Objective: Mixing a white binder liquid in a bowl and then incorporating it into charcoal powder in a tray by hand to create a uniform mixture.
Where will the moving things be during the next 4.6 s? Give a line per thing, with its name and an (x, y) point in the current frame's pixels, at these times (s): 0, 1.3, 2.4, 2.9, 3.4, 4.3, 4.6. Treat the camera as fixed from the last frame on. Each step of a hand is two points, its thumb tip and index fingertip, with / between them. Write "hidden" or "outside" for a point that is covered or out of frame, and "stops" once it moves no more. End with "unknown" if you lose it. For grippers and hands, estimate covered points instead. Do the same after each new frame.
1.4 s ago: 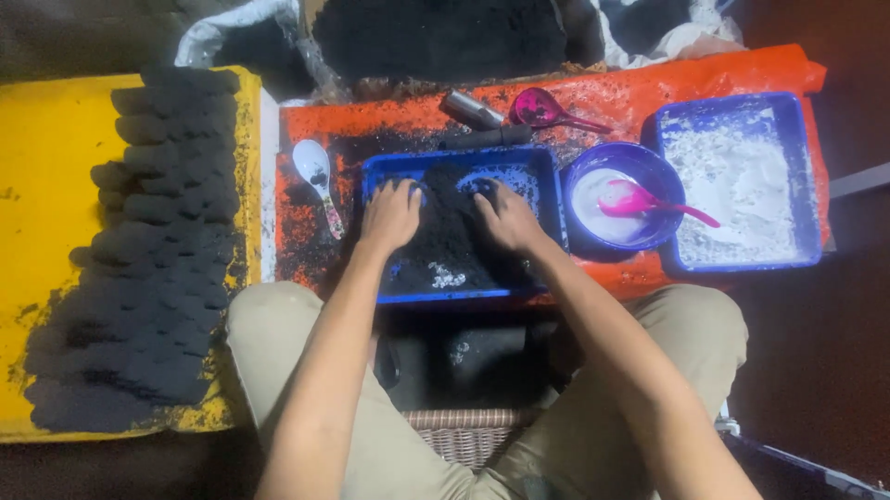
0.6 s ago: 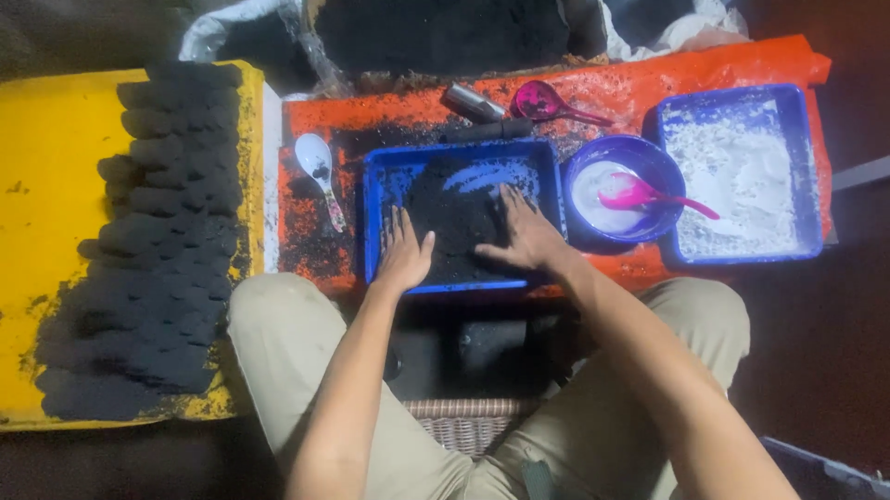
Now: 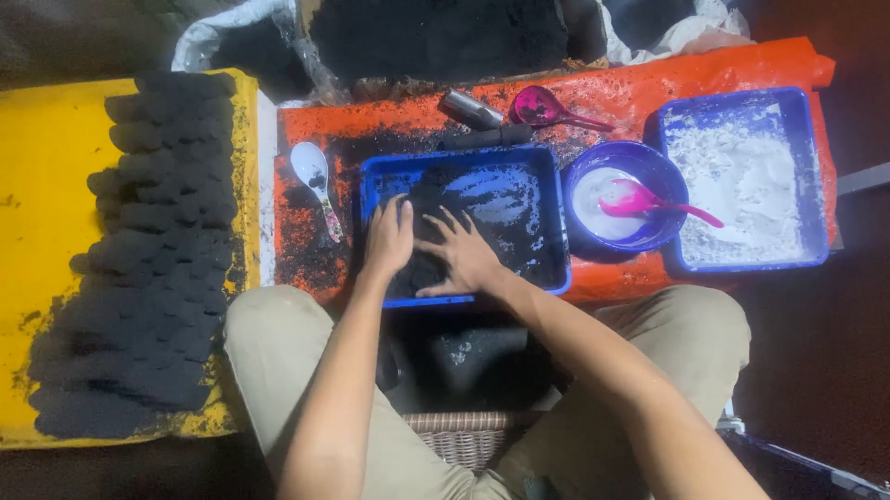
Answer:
black charcoal powder mixture: (438, 226) (446, 223) (462, 232) (458, 230) stops
left hand: (407, 203)/(403, 197) (401, 208)/(407, 208) (458, 264)/(444, 209) (450, 247)/(444, 223) (457, 256)/(453, 199) (455, 286)/(447, 236) (454, 283)/(454, 213)
right hand: (422, 303)/(413, 245) (427, 283)/(418, 256) (478, 233)/(471, 208) (473, 224)/(479, 220) (463, 264)/(470, 208) (479, 280)/(478, 237) (464, 279)/(456, 214)

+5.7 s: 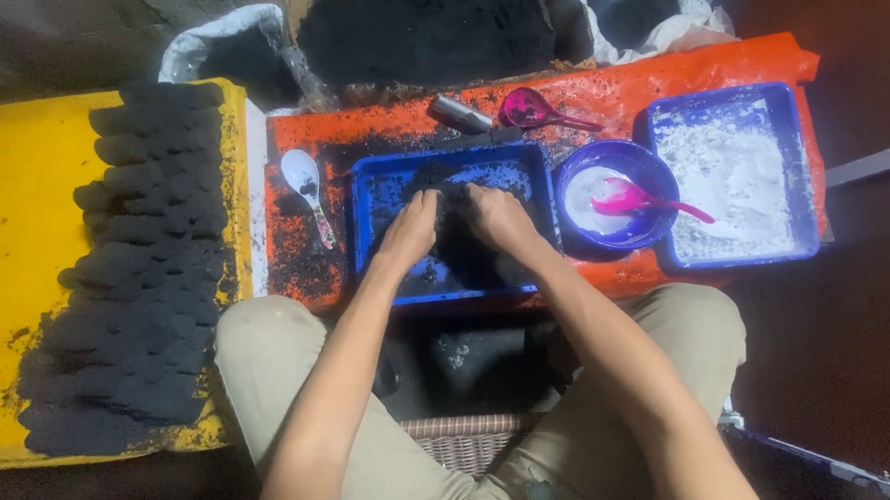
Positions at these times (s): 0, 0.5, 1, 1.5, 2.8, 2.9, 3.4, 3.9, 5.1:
left hand: (431, 222)/(433, 201) (441, 200)/(435, 209) (442, 195)/(432, 204) (427, 196)/(435, 180) (428, 229)/(432, 211) (424, 224)/(429, 211) (429, 194)/(429, 181) (435, 198)/(429, 170) (441, 179)/(435, 194)
right hand: (470, 213)/(467, 194) (478, 221)/(471, 184) (470, 189)/(479, 188) (471, 205)/(470, 192) (470, 227)/(460, 210) (474, 225)/(465, 204) (477, 186)/(480, 178) (475, 202)/(468, 171) (471, 186)/(472, 169)

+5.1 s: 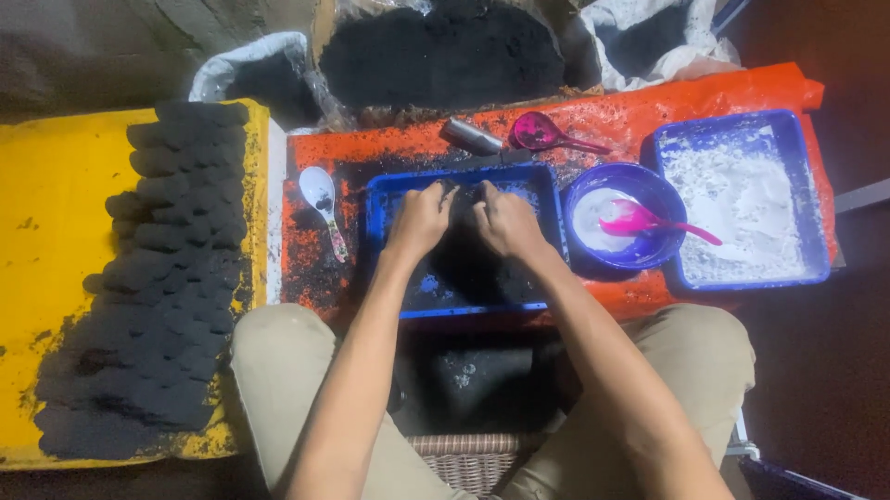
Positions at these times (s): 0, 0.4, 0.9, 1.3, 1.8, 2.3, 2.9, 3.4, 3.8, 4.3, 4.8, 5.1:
black charcoal powder mixture: (464, 243) (467, 241) (452, 242) (466, 240) (469, 236) (468, 236) (470, 238) (474, 236) (483, 234) (472, 244) (472, 244) (455, 243)
left hand: (453, 198)/(446, 212) (452, 197)/(448, 217) (447, 211)/(440, 211) (455, 201)/(451, 222) (456, 218)/(450, 224) (458, 250)/(435, 207) (466, 274)/(460, 218) (459, 244)/(458, 245) (463, 233)/(464, 205) (458, 213)/(445, 235) (460, 202)/(460, 197) (457, 181)/(445, 211)
right hand: (482, 206)/(483, 189) (478, 199)/(483, 202) (441, 278)/(448, 218) (471, 237)/(477, 228) (487, 206)/(486, 195) (490, 213)/(492, 175) (479, 216)/(480, 202) (488, 190)/(498, 204) (489, 198)/(492, 180) (488, 204)/(491, 185) (487, 197)/(490, 191) (452, 249)/(472, 192)

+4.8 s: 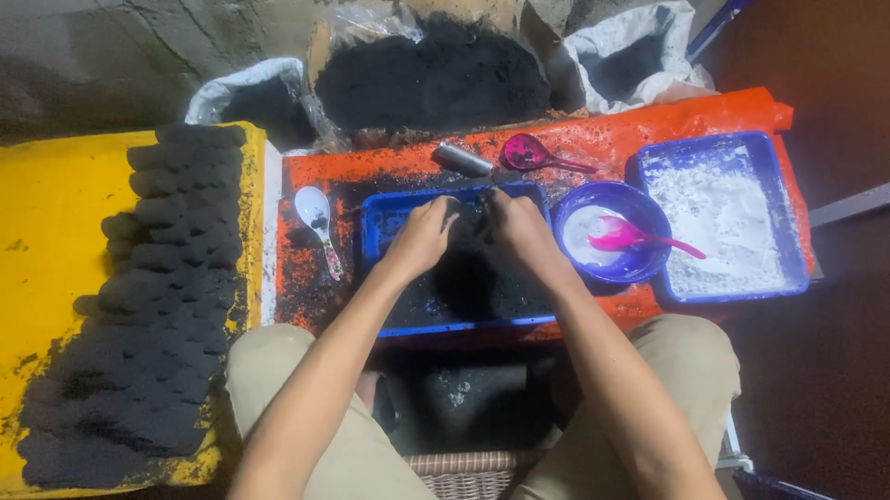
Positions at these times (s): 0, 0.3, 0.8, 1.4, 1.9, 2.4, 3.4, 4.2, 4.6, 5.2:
left hand: (455, 218)/(454, 213) (452, 197)/(440, 227) (442, 236)/(427, 202) (448, 232)/(444, 221) (441, 226)/(444, 213) (448, 208)/(444, 221) (443, 237)/(435, 201) (441, 215)/(451, 204) (468, 206)/(442, 245) (456, 319)/(429, 234)
right hand: (480, 213)/(483, 207) (447, 264)/(465, 209) (459, 261)/(450, 249) (496, 215)/(490, 189) (494, 196)/(493, 178) (499, 194)/(496, 187) (489, 194)/(489, 184) (489, 201)/(497, 198) (478, 220)/(478, 198) (480, 303)/(500, 227)

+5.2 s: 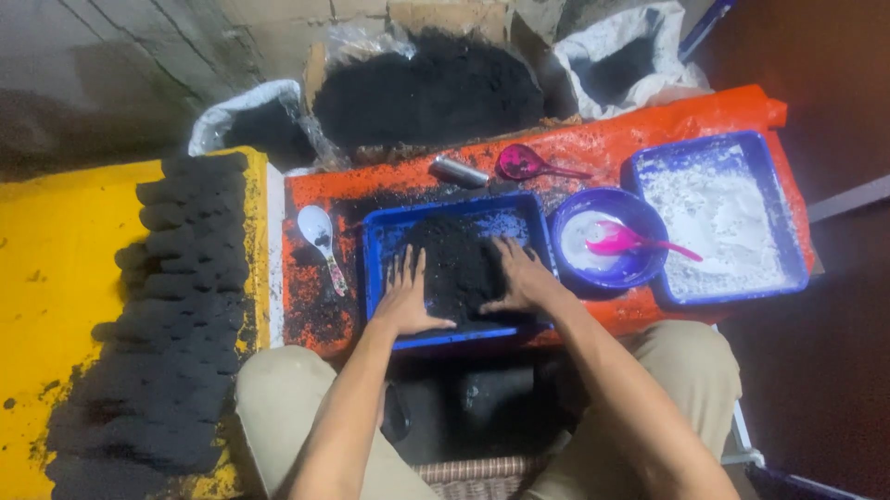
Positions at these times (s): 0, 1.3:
left hand: (454, 330)/(423, 249) (426, 254)/(430, 236)
right hand: (477, 314)/(492, 238) (479, 256)/(469, 223)

